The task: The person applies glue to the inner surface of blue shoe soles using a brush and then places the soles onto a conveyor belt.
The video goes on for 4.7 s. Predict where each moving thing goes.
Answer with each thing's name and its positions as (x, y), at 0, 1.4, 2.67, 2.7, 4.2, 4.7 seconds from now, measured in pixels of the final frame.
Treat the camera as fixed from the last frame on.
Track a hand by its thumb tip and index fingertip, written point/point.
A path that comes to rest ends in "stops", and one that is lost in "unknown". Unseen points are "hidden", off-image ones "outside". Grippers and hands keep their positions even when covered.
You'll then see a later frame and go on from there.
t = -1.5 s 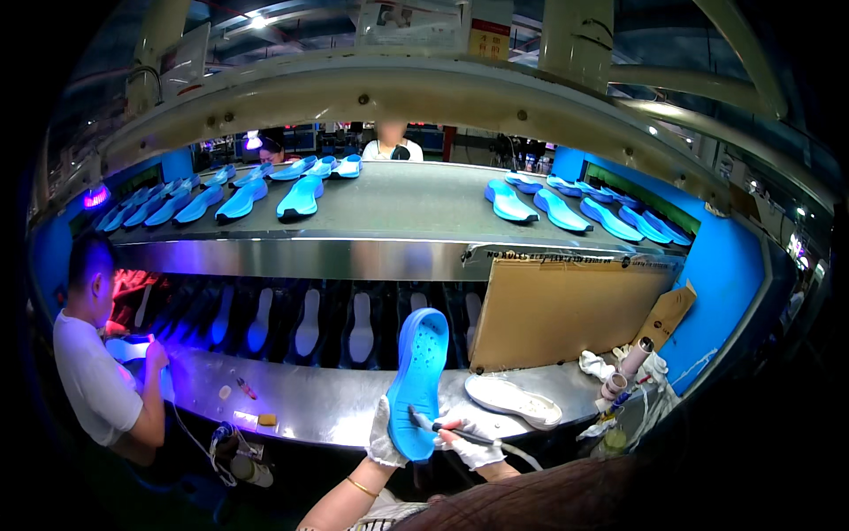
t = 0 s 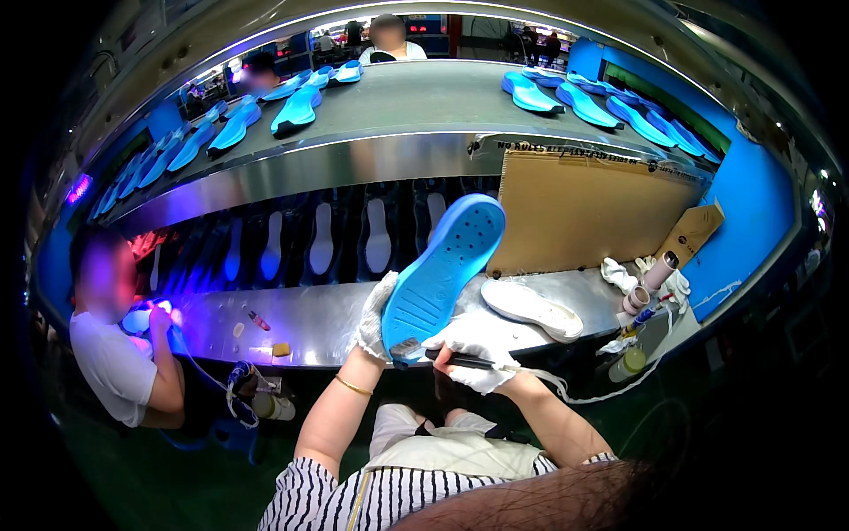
blue shoe sole: (440, 276) (416, 300) (425, 313) (426, 310) (420, 329) (421, 337)
black glue brush with hose: (454, 358) (453, 368) (465, 327) (475, 318) (463, 337) (453, 346)
left hand: (384, 275)/(422, 275) (381, 306)/(426, 301) (393, 305)/(433, 305) (393, 305)/(433, 305) (374, 321)/(428, 320) (379, 327)/(430, 328)
right hand: (445, 367)/(443, 362) (433, 378)/(432, 377) (459, 323)/(458, 318) (462, 324)/(461, 317) (451, 340)/(458, 335) (447, 353)/(452, 345)

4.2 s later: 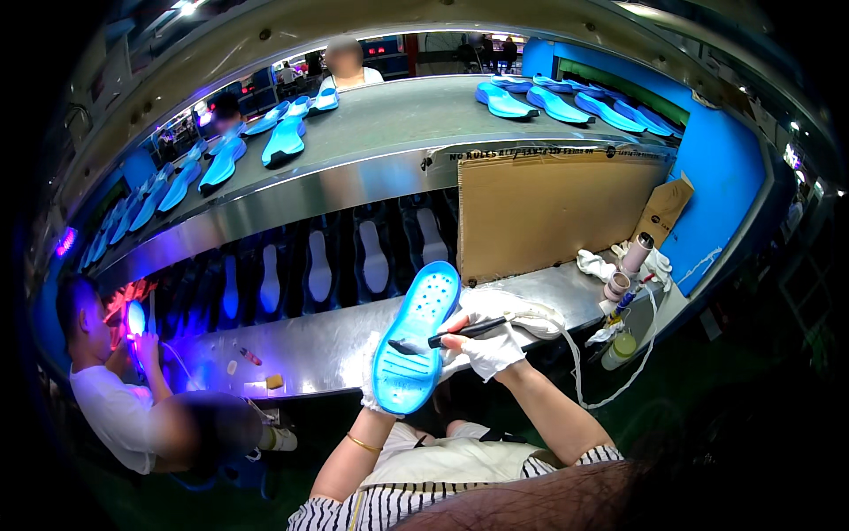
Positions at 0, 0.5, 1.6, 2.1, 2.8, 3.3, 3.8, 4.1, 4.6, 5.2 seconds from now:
blue shoe sole: (415, 337) (416, 345) (422, 124) (450, 101) stops
blue shoe sole: (284, 142) (284, 142) (284, 142) (284, 138) (314, 304) (391, 387) (423, 374) (410, 374) (419, 376) (372, 321)
black glue brush with hose: (454, 336) (447, 347) (547, 310) (507, 313) (501, 333) (463, 344) (442, 343) (434, 368) (456, 391) (450, 377)
left hand: (372, 334)/(421, 328) (376, 338)/(423, 334) (378, 114)/(424, 120) (292, 160)/(288, 143) (186, 224)/(212, 275) (343, 339)/(399, 335) (365, 339)/(409, 324) (351, 341)/(403, 328) (383, 366)/(427, 366) (331, 335)/(398, 305)
right hand: (443, 340)/(449, 335) (442, 353)/(446, 346) (534, 308)/(547, 305) (495, 317)/(501, 311) (491, 335)/(497, 326) (450, 347)/(460, 337) (424, 348)/(431, 335) (419, 380)/(421, 366) (445, 396)/(449, 390) (439, 384)/(439, 378)

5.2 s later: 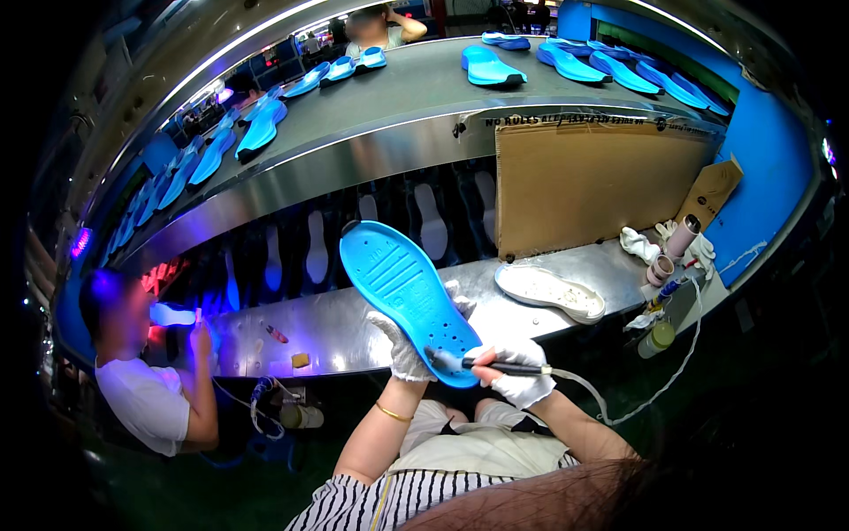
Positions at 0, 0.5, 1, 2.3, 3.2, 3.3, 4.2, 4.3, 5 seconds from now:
blue shoe sole: (410, 300) (413, 286) (459, 285) (422, 342) (442, 340) (435, 334) (432, 281) (425, 276) (431, 266)
black glue brush with hose: (488, 365) (489, 358) (491, 351) (500, 328) (480, 356) (467, 368) (481, 352) (471, 373) (481, 366)
left hand: (366, 317)/(437, 286) (367, 313)/(442, 277) (443, 277)/(467, 280) (392, 313)/(437, 315) (395, 316)/(443, 303) (393, 313)/(437, 302) (384, 313)/(433, 288) (381, 312)/(428, 288) (382, 289)/(437, 269)
right hand: (476, 372)/(477, 365) (477, 370)/(479, 362) (481, 365)/(481, 358) (484, 332)/(492, 326) (461, 364)/(460, 351) (457, 370)/(455, 358) (470, 361)/(471, 356) (455, 382)/(457, 374) (472, 380)/(469, 375)

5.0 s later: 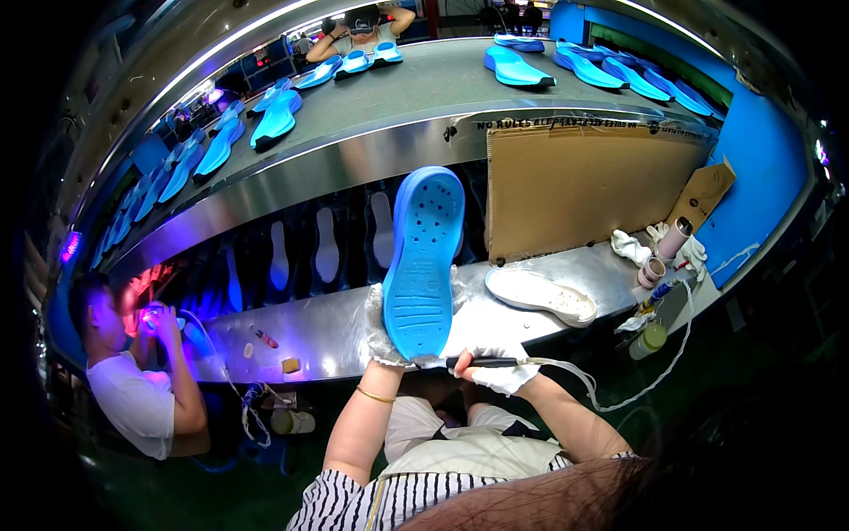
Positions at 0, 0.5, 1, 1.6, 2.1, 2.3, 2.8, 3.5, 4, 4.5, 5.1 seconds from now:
blue shoe sole: (423, 263) (451, 275) (481, 318) (465, 312) (447, 303) (449, 304) (454, 322) (435, 172) (458, 60) stops
black glue brush with hose: (472, 362) (468, 353) (478, 351) (512, 340) (491, 338) (464, 366) (490, 307) (585, 327) (590, 329) (586, 340) (573, 338)
left hand: (375, 284)/(429, 266) (403, 270)/(442, 274) (460, 296)/(477, 309) (432, 290)/(463, 301) (407, 313)/(439, 307) (414, 312)/(446, 302) (419, 323)/(461, 316) (385, 147)/(468, 152) unknown
right hand: (462, 377)/(460, 371) (461, 366)/(461, 359) (476, 366)/(472, 361) (503, 354)/(503, 346) (468, 342)/(469, 337) (447, 362)/(450, 359) (480, 311)/(483, 303) (559, 326)/(572, 322) (576, 333)/(589, 330) (570, 346)/(583, 344) (559, 346)/(572, 343)

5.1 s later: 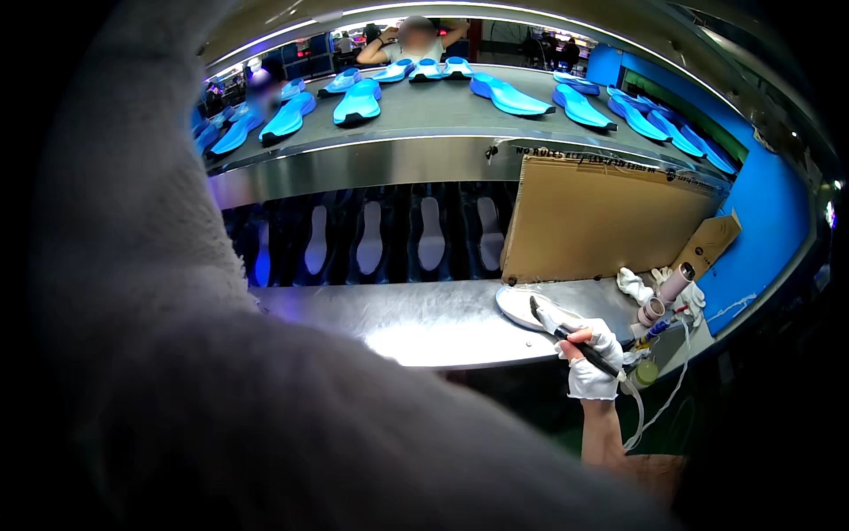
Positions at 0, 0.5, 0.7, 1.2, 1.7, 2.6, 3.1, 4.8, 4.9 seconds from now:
blue shoe sole: (358, 102) (358, 102) (358, 102) (358, 102) (358, 102) (358, 102) (349, 55) (456, 323) (454, 323)
black glue brush with hose: (574, 340) (571, 337) (570, 339) (567, 322) (567, 314) (563, 269) (574, 274) (481, 275) (482, 276)
right hand: (561, 345)/(573, 343) (556, 344)/(567, 340) (555, 343)/(568, 340) (553, 325)/(564, 322) (554, 323)/(564, 320) (550, 280)/(560, 270) (556, 277)/(567, 268) (460, 280)/(466, 266) (460, 280)/(466, 267)

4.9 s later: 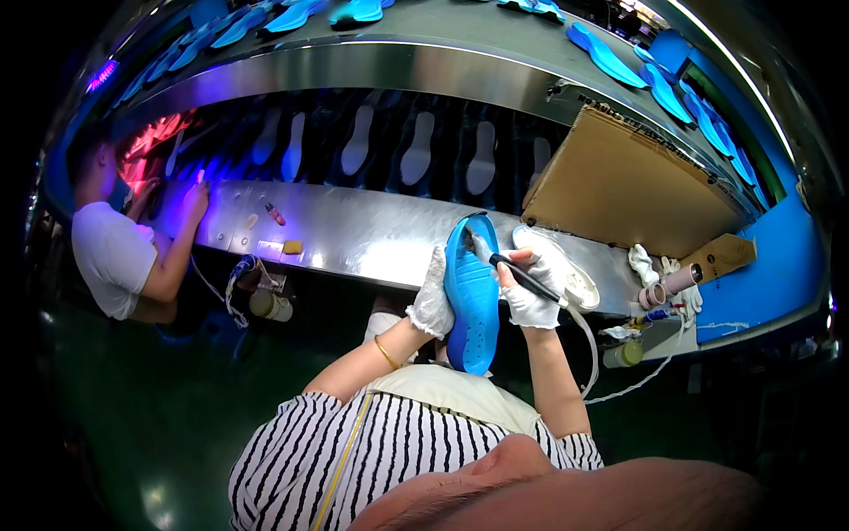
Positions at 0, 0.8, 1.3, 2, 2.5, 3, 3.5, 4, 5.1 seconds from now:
blue shoe sole: (472, 293) (464, 285) (469, 255) (441, 190) (501, 201) (487, 227) (485, 220) (432, 234) (462, 234)
black glue brush with hose: (515, 272) (489, 316) (512, 296) (509, 287) (502, 290) (506, 284) (517, 259) (533, 267) (491, 293)
left hand: (435, 245)/(476, 243) (431, 231)/(473, 240) (433, 237)/(489, 247) (401, 205)/(484, 188) (478, 204)/(499, 201) (513, 194)/(510, 211) (513, 186)/(512, 207) (425, 188)/(469, 205) (431, 202)/(476, 207)
right hand: (495, 269)/(504, 260) (478, 315)/(486, 309) (501, 299)/(506, 295) (499, 294)/(506, 285) (493, 295)/(495, 289) (493, 294)/(492, 286) (514, 273)/(515, 268) (521, 270)/(533, 263) (480, 293)/(485, 274)

